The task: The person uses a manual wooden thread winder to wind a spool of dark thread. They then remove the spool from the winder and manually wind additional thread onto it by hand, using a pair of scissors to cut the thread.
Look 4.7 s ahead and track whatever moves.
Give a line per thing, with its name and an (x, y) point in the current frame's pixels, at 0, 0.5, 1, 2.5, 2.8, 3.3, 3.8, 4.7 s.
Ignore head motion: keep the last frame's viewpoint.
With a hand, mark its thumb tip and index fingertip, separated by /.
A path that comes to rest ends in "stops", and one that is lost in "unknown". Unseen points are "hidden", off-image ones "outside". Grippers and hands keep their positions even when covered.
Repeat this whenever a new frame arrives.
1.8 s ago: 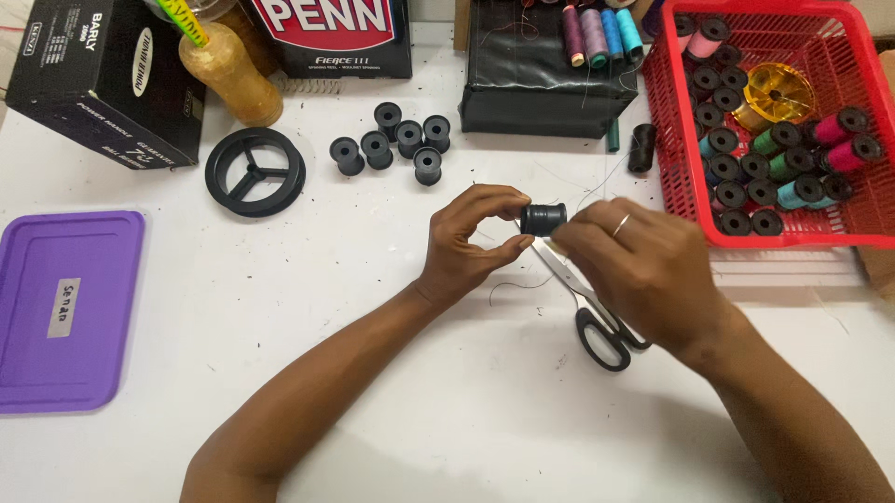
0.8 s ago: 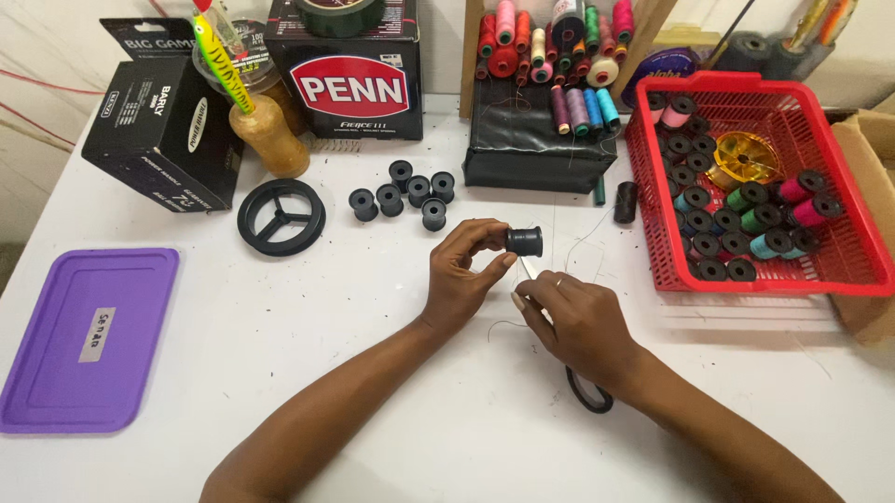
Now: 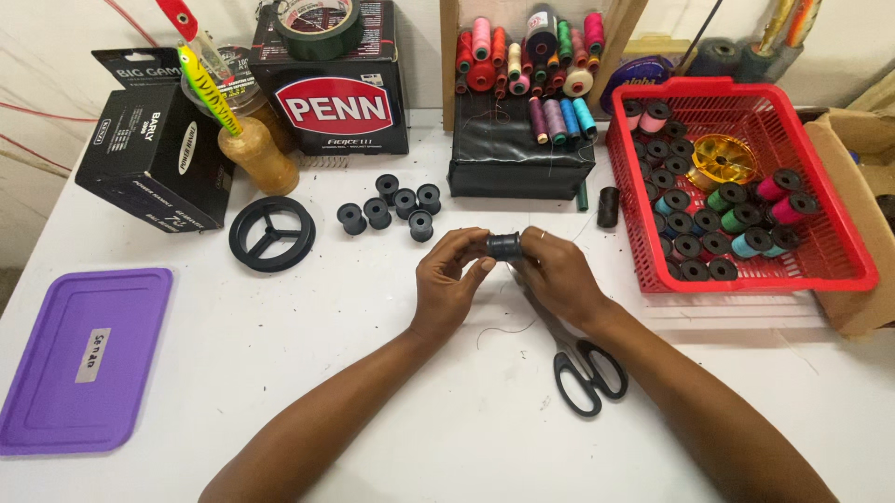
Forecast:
black spool of dark thread: (503, 246) (513, 260) (508, 252) (520, 265) (525, 273) (511, 258) (527, 283) (520, 277)
left hand: (492, 258)/(488, 233) (509, 272)/(503, 243) (497, 263)/(491, 236) (512, 278)/(504, 249) (513, 286)/(507, 255) (503, 270)/(493, 241) (518, 295)/(512, 264) (513, 287)/(504, 259)
right hand: (513, 252)/(511, 257) (526, 261)/(523, 263) (509, 249)/(505, 249) (529, 274)/(526, 279) (520, 206)/(524, 207) (519, 309)/(515, 305) (532, 212)/(535, 214) (538, 246)/(541, 250)

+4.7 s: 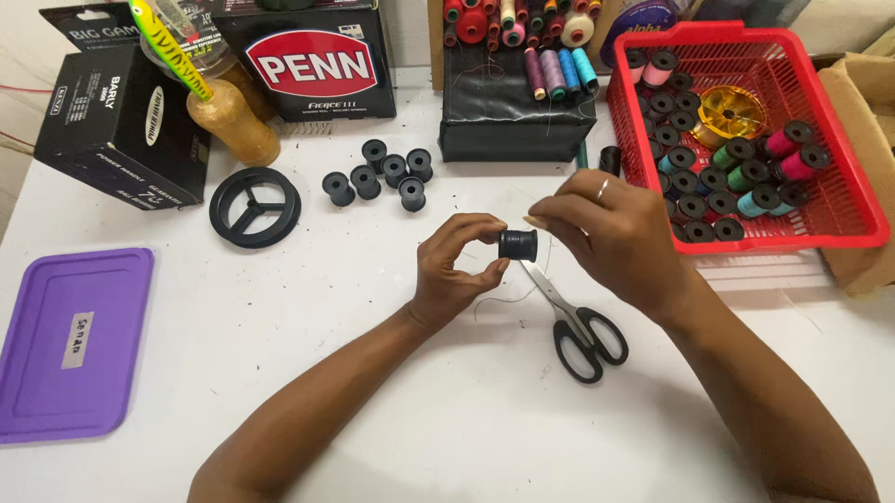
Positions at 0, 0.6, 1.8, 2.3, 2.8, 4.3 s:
black spool of dark thread: (517, 245) (504, 229) (510, 237) (515, 244) stops
left hand: (510, 255)/(500, 226) (497, 242)/(485, 215) (504, 249)/(493, 222) stops
right hand: (536, 210)/(539, 215) (518, 273)/(513, 274) (539, 271)/(539, 270) (520, 209)/(514, 212) (542, 265)/(538, 266) (549, 213)/(549, 216)

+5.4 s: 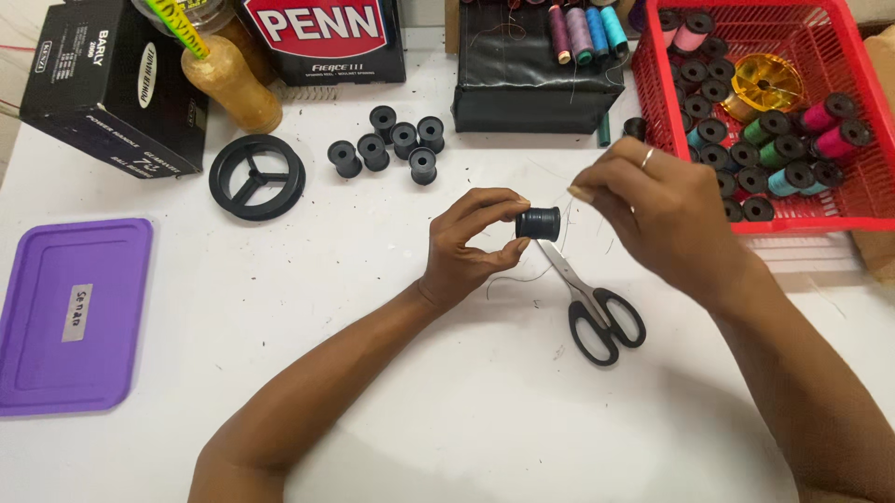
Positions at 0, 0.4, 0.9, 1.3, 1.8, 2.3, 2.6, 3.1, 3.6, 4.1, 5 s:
right hand: (578, 184)/(579, 184) (545, 190)/(542, 193) (569, 256)/(569, 255) (561, 141)/(561, 144) (550, 259)/(546, 261) (561, 150)/(564, 155) (545, 197)/(544, 201) (573, 232)/(572, 230) (543, 210)/(537, 208) (571, 259)/(572, 262) (544, 258)/(542, 258)

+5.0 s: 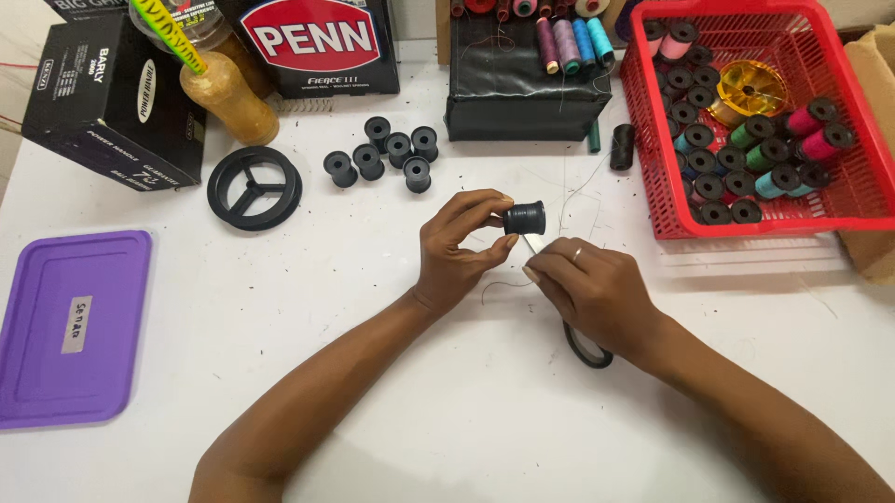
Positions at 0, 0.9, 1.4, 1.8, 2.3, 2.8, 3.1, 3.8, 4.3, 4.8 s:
right hand: (535, 263)/(533, 263) (528, 238)/(523, 241) (554, 209)/(555, 212) (537, 184)/(537, 184) (553, 270)/(551, 274) (533, 186)/(531, 189) (535, 259)/(530, 259) (536, 179)/(537, 182) (548, 274)/(547, 274) (543, 170)/(540, 174)

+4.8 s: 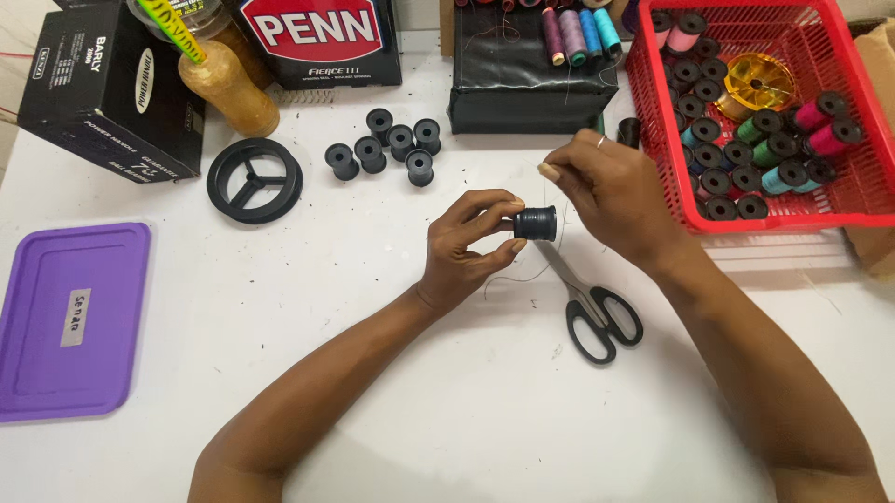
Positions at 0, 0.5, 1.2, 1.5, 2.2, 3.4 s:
right hand: (550, 164)/(547, 168) (559, 265)/(556, 265) (541, 218)/(534, 216) (556, 257)/(553, 255) (534, 208)/(526, 207) (540, 212)/(531, 210)

